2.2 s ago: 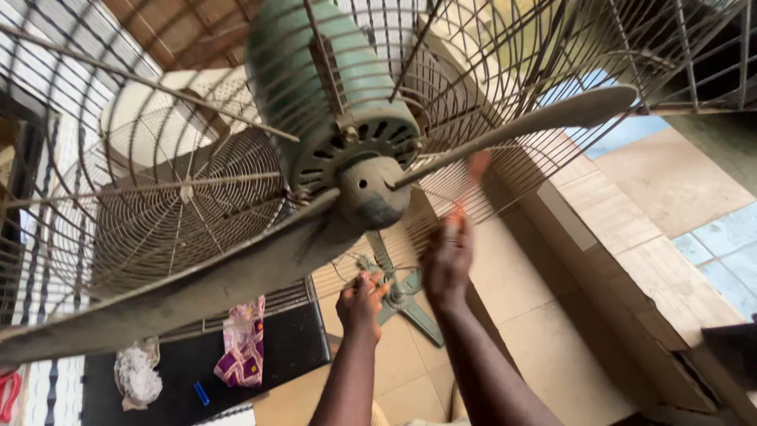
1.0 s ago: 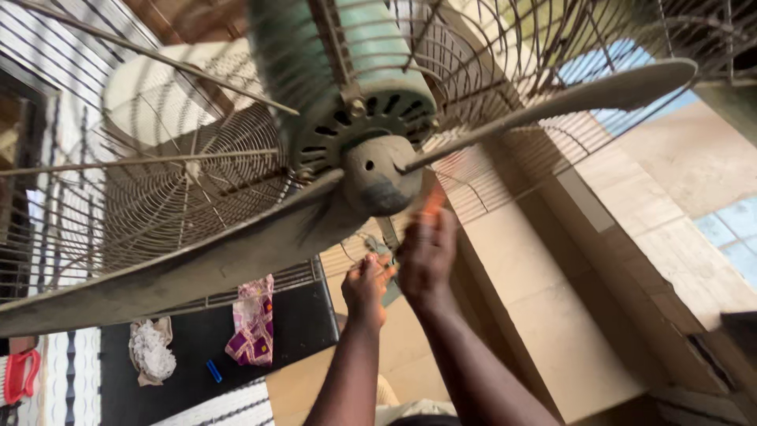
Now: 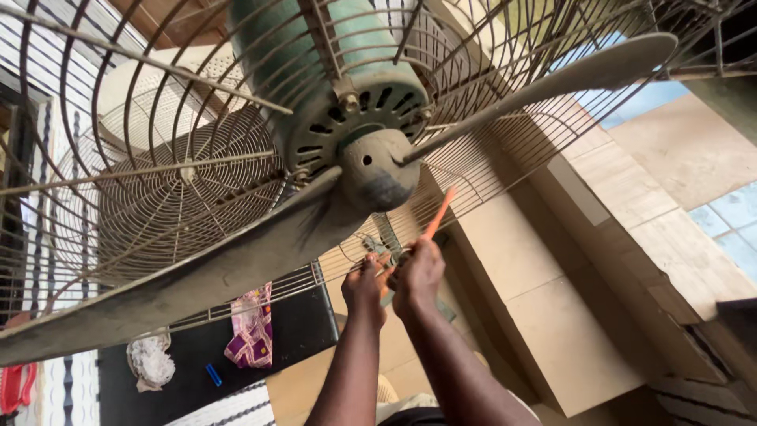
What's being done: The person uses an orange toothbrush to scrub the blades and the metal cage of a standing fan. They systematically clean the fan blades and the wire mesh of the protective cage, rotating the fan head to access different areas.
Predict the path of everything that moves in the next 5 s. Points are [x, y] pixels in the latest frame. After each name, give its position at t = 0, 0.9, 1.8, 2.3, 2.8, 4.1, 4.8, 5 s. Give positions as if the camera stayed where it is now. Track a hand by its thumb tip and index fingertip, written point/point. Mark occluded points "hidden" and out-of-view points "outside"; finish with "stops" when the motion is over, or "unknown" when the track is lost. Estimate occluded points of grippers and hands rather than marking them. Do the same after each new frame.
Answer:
orange toothbrush: [434, 222] [466, 220] [445, 185] [465, 190] [488, 187] [583, 154] [527, 180] [497, 218]
green standing fan with wire cage: [357, 123] [347, 125] [341, 123] [345, 125] [348, 129] [348, 136] [346, 134] [337, 133]
left hand: [369, 261]/[378, 258] [367, 260]/[375, 259] [367, 261]/[376, 258] [369, 261]/[377, 260] [372, 260]/[379, 260] [365, 263]/[376, 262] [363, 262]/[369, 261] [355, 264]/[361, 265]
right hand: [419, 236]/[409, 247] [450, 246]/[438, 257] [438, 209]/[426, 222] [455, 200]/[441, 208] [473, 204]/[455, 213] [584, 173]/[572, 172] [541, 207]/[534, 204] [520, 233]/[508, 226]

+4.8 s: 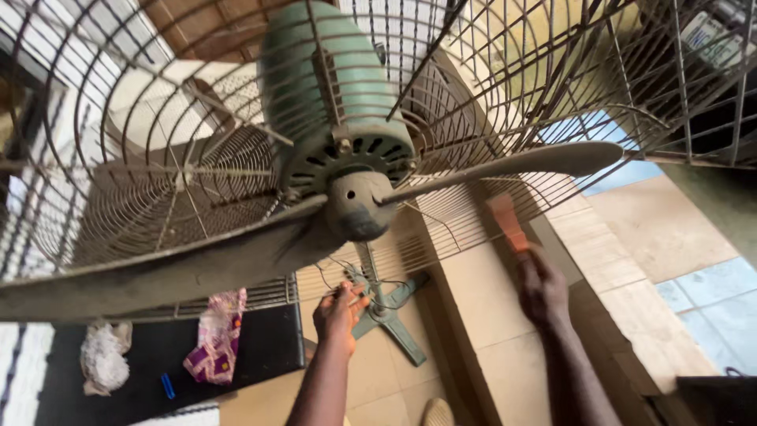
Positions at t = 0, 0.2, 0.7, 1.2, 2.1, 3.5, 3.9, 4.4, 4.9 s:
orange toothbrush: [511, 227] [479, 259] [428, 254] [406, 230] [411, 224] [460, 260] [544, 233] [528, 224] [512, 220]
left hand: [346, 284]/[352, 284] [337, 285]/[344, 287] [342, 292]/[356, 293] [294, 293]/[316, 286] stops
right hand: [521, 255]/[515, 250] [499, 277]/[489, 268] [433, 278]/[425, 276] [398, 257]/[390, 255] [406, 242]/[397, 241] [487, 275]/[482, 270] [562, 279]/[573, 248] [529, 258]/[523, 249] [492, 241]/[483, 238]

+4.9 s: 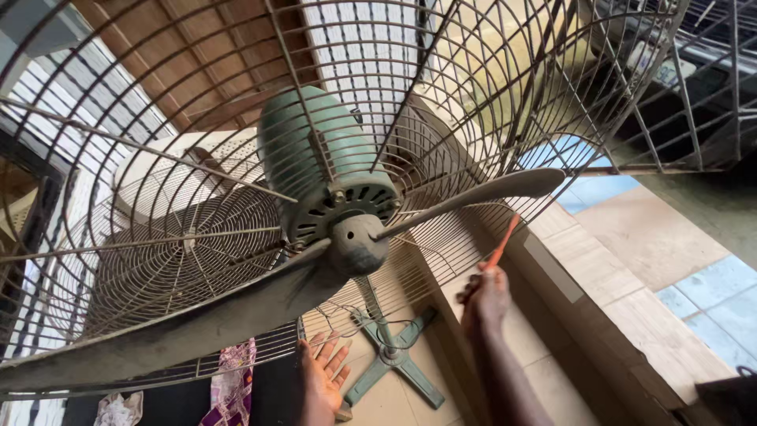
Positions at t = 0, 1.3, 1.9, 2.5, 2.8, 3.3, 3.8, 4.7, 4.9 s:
orange toothbrush: [500, 246] [469, 217] [503, 211] [594, 208] [564, 247] [510, 282] [539, 231] [469, 221] [490, 172]
green standing fan with wire cage: [341, 208] [318, 207] [315, 204] [315, 211] [333, 219] [339, 215] [335, 212] [340, 198] [341, 195]
left hand: [300, 340]/[323, 335] [307, 344]/[328, 336] [309, 344]/[329, 336] [455, 296]/[454, 292] [450, 276]/[450, 262] [408, 319]/[411, 310] [349, 325]/[358, 319] [299, 287]/[295, 260] [310, 279]/[301, 255]
right hand: [485, 268]/[476, 266] [464, 242]/[454, 246] [503, 234]/[492, 234] [615, 229]/[605, 223] [594, 270]/[590, 265] [509, 311]/[500, 297] [518, 255]/[517, 241] [473, 248]/[466, 238] [489, 197]/[479, 195]

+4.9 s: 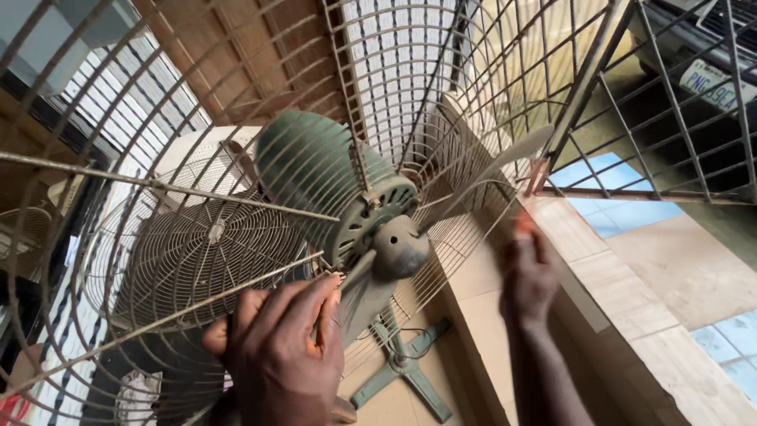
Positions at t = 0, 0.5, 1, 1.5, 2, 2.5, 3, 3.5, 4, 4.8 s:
orange toothbrush: [529, 204] [535, 235] [451, 289] [510, 275] [397, 308] [408, 346] [451, 318] [437, 280] [463, 229] [462, 259]
green standing fan with wire cage: [376, 218] [367, 225] [365, 230] [364, 226] [347, 240] [356, 243] [354, 247] [350, 246] [365, 245] [374, 235]
left hand: [335, 300]/[329, 275] [335, 295]/[319, 278] [309, 356]/[299, 344] [312, 365]/[300, 355] [297, 390]/[286, 380] outside/[290, 410] outside [327, 391]/[316, 393] [356, 376]/[342, 377] [353, 376]/[345, 369]
right hand: [525, 229]/[513, 226] [538, 259]/[536, 248] [452, 315]/[444, 309] [507, 296]/[491, 279] [423, 317]/[413, 308] [444, 350]/[431, 336] [473, 330]/[462, 325] [431, 310]/[419, 306] [454, 255]/[445, 254] [443, 257]/[438, 261]

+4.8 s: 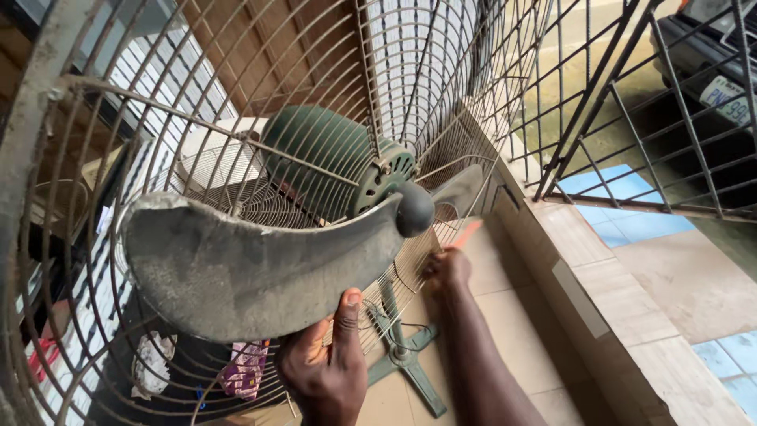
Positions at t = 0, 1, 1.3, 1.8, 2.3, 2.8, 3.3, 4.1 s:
orange toothbrush: [462, 238] [434, 226] [430, 263] [387, 300] [347, 348] [335, 336] [350, 312] [376, 273]
green standing fan with wire cage: [381, 182] [371, 192] [380, 189] [369, 179] [346, 203] [323, 229] [338, 225] [315, 233]
left hand: [353, 298]/[347, 296] [355, 321]/[364, 314] [372, 382]/[377, 367] outside/[229, 409] outside outside outside outside
right hand: [445, 235]/[440, 238] [440, 257]/[427, 255] [438, 298]/[424, 288] [406, 332]/[398, 327] [362, 367]/[350, 362] [347, 355]/[333, 353] [366, 307]/[357, 311] [404, 316]/[392, 293]

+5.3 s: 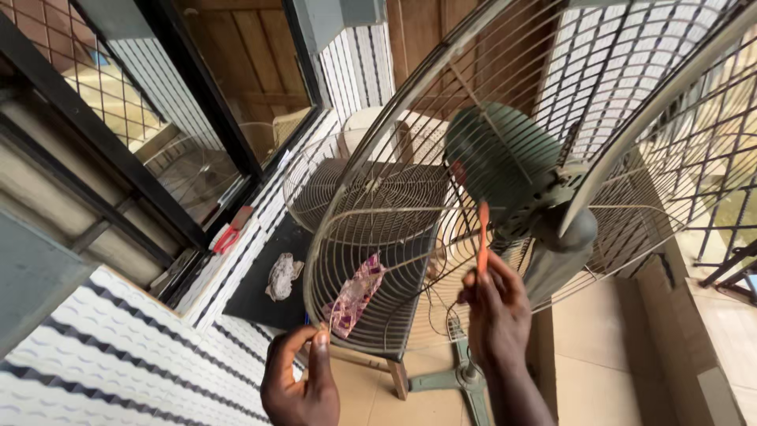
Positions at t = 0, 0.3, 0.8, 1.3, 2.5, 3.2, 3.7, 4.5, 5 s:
orange toothbrush: [483, 240] [425, 280] [448, 253] [404, 253] [374, 358] [334, 311] [382, 347] [475, 291] [432, 312]
green standing fan with wire cage: [538, 201] [537, 202] [540, 205] [509, 205] [470, 196] [485, 191] [491, 193] [500, 183] [512, 187]
left hand: [322, 335]/[316, 331] [317, 333]/[313, 328] [319, 331]/[313, 324] [315, 331]/[312, 323] [254, 324]/[242, 304] [305, 290]/[301, 283] [300, 301]/[297, 295] [335, 336]/[332, 323] [301, 364]/[303, 354]
right hand: [479, 283]/[474, 265] [460, 310]/[447, 300] [464, 286]/[451, 276] [436, 297]/[420, 277] [375, 382]/[374, 366] [336, 362]/[339, 338] [390, 385]/[388, 366] [471, 339]/[481, 319] [433, 362]/[446, 333]

